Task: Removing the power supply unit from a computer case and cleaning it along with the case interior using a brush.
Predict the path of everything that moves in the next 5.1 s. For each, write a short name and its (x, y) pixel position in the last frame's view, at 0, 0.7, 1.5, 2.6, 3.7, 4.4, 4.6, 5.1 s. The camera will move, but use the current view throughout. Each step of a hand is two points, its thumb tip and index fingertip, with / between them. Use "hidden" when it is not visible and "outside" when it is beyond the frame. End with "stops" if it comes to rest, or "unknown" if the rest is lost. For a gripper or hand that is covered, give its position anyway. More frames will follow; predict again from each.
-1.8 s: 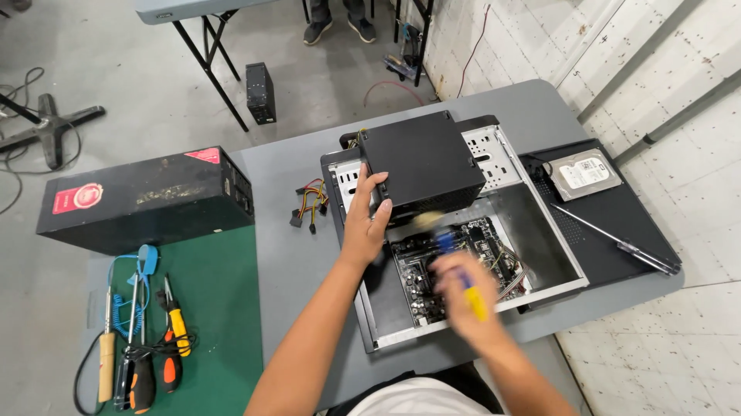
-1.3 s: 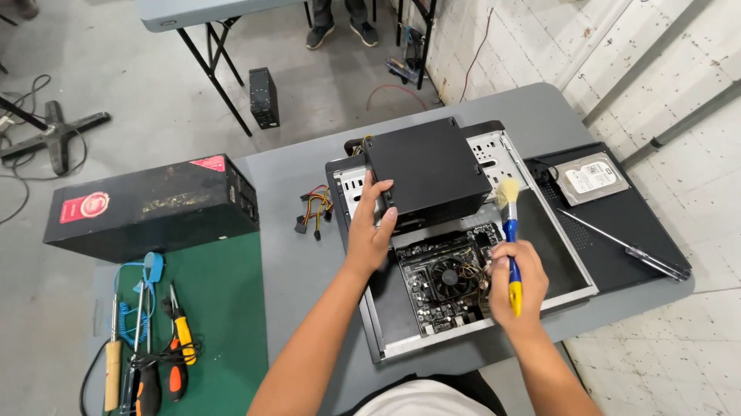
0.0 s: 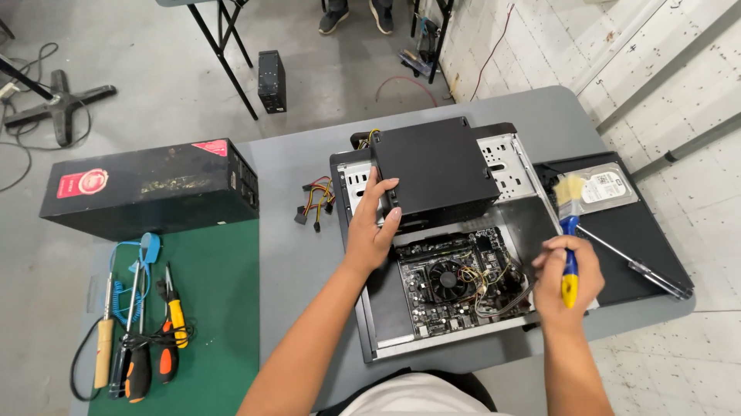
blue and yellow paintbrush: (570, 240) (555, 289) (643, 262) (496, 218) (428, 161) (453, 203) (414, 236) (448, 234)
black power supply unit: (433, 173) (435, 172) (384, 155) (413, 178) (411, 176) (413, 175) (414, 172) (414, 178)
multicolored power supply cable bundle: (316, 201) (316, 201) (517, 128) (554, 205) (548, 207) (553, 212) (546, 208) (540, 210)
left hand: (398, 211)/(398, 185) (447, 200)/(491, 196) (356, 180)/(311, 138) (382, 194)/(351, 149) stops
right hand: (552, 254)/(539, 252) (564, 305)/(549, 315) (630, 248)/(618, 246) (476, 208)/(474, 222) (402, 152)/(414, 166) (435, 198)/(452, 214) (394, 230)/(406, 239) (434, 228)/(440, 238)

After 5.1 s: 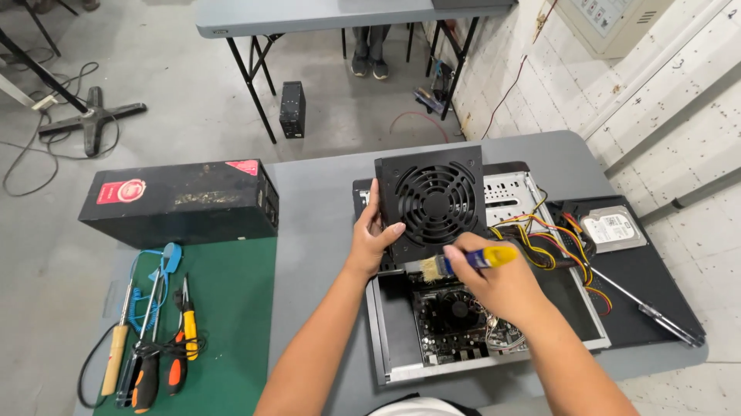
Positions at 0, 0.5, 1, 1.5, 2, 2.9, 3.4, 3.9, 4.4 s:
blue and yellow paintbrush: (465, 261) (435, 248) (448, 208) (442, 228) (509, 216) (495, 255) (503, 254) (494, 255) (488, 251)
multicolored power supply cable bundle: (551, 245) (551, 243) (548, 242) (554, 244) (577, 239) (554, 243) stops
right hand: (452, 254)/(457, 264) (423, 247)/(432, 250) (429, 204)/(425, 208) (433, 221)/(429, 224) (485, 211)/(481, 220) (470, 247)/(461, 257) (477, 247)/(462, 247) (473, 246)/(460, 237) (472, 245)/(464, 249)

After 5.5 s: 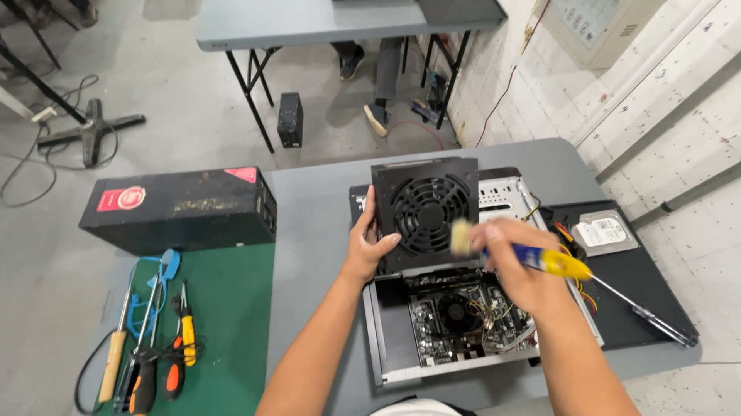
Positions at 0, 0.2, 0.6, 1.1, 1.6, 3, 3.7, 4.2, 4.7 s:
blue and yellow paintbrush: (519, 253) (519, 254) (519, 258) (486, 243) (504, 263) (510, 234) (498, 238) (500, 234) (479, 252)
multicolored power supply cable bundle: (564, 245) (561, 240) (552, 237) (560, 251) (557, 255) (564, 254) (562, 256) (566, 259) (550, 257)
right hand: (483, 234)/(471, 253) (481, 236)/(481, 266) (472, 244)/(475, 271) (475, 238)/(478, 265) (473, 231)/(474, 260) (482, 212)/(484, 203) (468, 222)/(457, 225) (462, 228)/(459, 228) (450, 244)/(450, 238)

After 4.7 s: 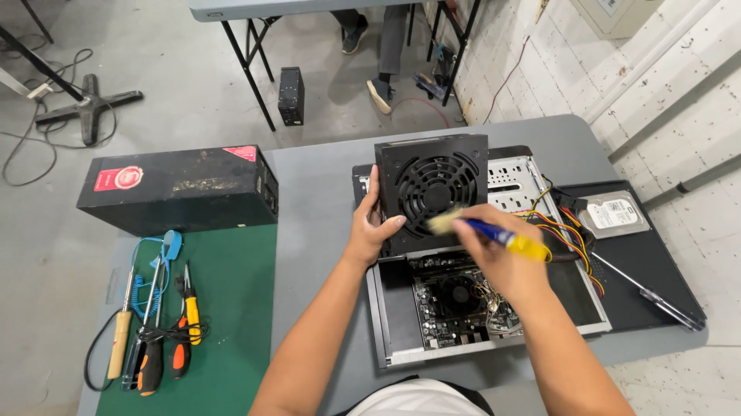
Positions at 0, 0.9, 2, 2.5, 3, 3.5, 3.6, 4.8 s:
blue and yellow paintbrush: (487, 232) (474, 244) (435, 237) (619, 275) (682, 296) (678, 247) (639, 235) (591, 237)
black power supply unit: (433, 195) (433, 192) (438, 188) (435, 173) (428, 173) stops
multicolored power supply cable bundle: (560, 237) (551, 235) (551, 232) (544, 216) (544, 213) (549, 218) (544, 215) (550, 226)
left hand: (405, 216)/(374, 165) (405, 215)/(374, 165) (406, 216)/(376, 167) (415, 175)/(381, 158) (393, 179)/(391, 174) (550, 226)/(502, 214) (558, 231)/(502, 214) (551, 221)/(548, 213)
right hand: (457, 224)/(457, 217) (452, 235)/(457, 224) (418, 217)/(419, 200) (590, 251)/(592, 242) (660, 268)/(639, 264) (659, 239)/(649, 239) (631, 236)/(613, 215) (572, 249)/(561, 221)

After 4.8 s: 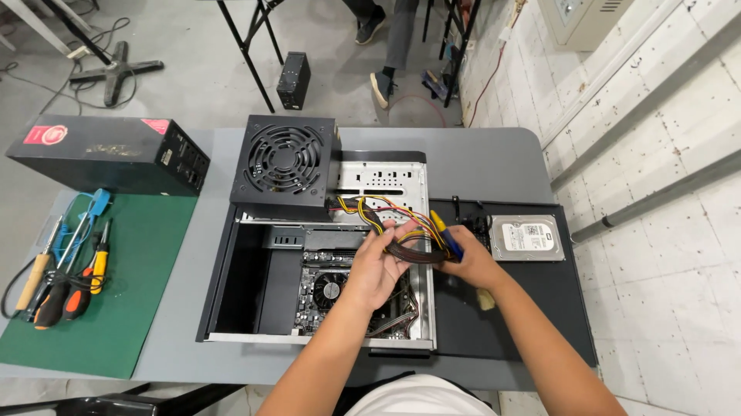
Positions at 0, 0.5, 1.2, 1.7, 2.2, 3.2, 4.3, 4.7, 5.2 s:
blue and yellow paintbrush: (459, 257) (487, 297) (556, 298) (546, 317) (538, 319) (499, 325) (487, 329) (508, 309) (643, 267)
multicolored power supply cable bundle: (408, 237) (414, 259) (435, 265) (452, 276) (465, 278) (455, 271) (432, 281) (443, 269) (429, 281)
left hand: (391, 231)/(394, 222) (400, 257)/(365, 225) (446, 277)/(455, 242) (453, 298)/(447, 284) (474, 310)/(464, 281) (473, 304)/(465, 271) (446, 338)/(490, 290) (443, 301)/(484, 276) (449, 313)/(469, 289)
right hand: (433, 265)/(436, 235) (455, 291)/(455, 288) (516, 279)/(530, 246) (504, 312)/(501, 288) (488, 305)/(497, 279) (473, 314)/(489, 275) (458, 315)/(453, 310) (464, 308)/(475, 270) (652, 253)/(599, 259)

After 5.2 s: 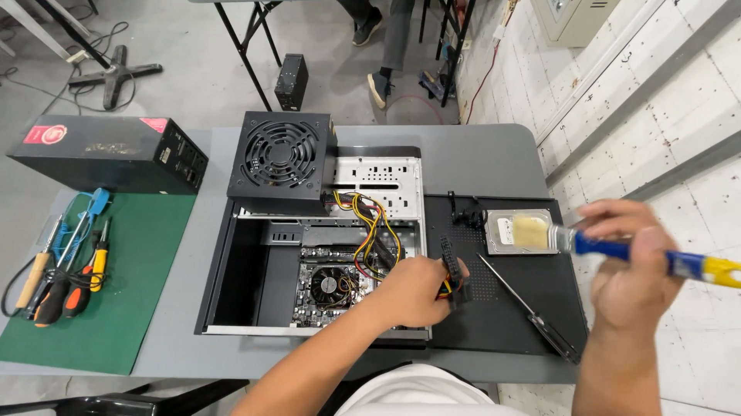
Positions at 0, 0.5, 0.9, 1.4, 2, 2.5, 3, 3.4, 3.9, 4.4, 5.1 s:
blue and yellow paintbrush: (625, 250) (571, 334) (533, 276) (578, 300) (547, 299) (522, 319) (541, 280) (542, 291) (500, 313) (544, 325) (554, 311)
multicolored power supply cable bundle: (423, 272) (386, 252) (388, 253) (392, 252) (393, 239) (386, 245) (386, 249) (381, 234) (387, 239) (395, 243) (391, 244)
left hand: (442, 302)/(461, 279) (466, 314)/(474, 285) (444, 286)/(452, 273) (437, 280)/(446, 273) (445, 267)/(457, 248) (442, 270)/(456, 250) (443, 289)/(456, 222) (435, 276)/(407, 182) (434, 281)/(429, 197) (434, 276)/(445, 206) (446, 285)/(464, 241)
right hand: (633, 235)/(584, 244) (501, 306)/(512, 302) (518, 260)/(521, 291) (536, 267)/(529, 281) (509, 274)/(492, 269) (505, 278)/(481, 276) (531, 250)/(498, 265) (529, 265)/(497, 278) (478, 284)/(453, 278) (510, 284)/(480, 284) (517, 285)/(490, 282)

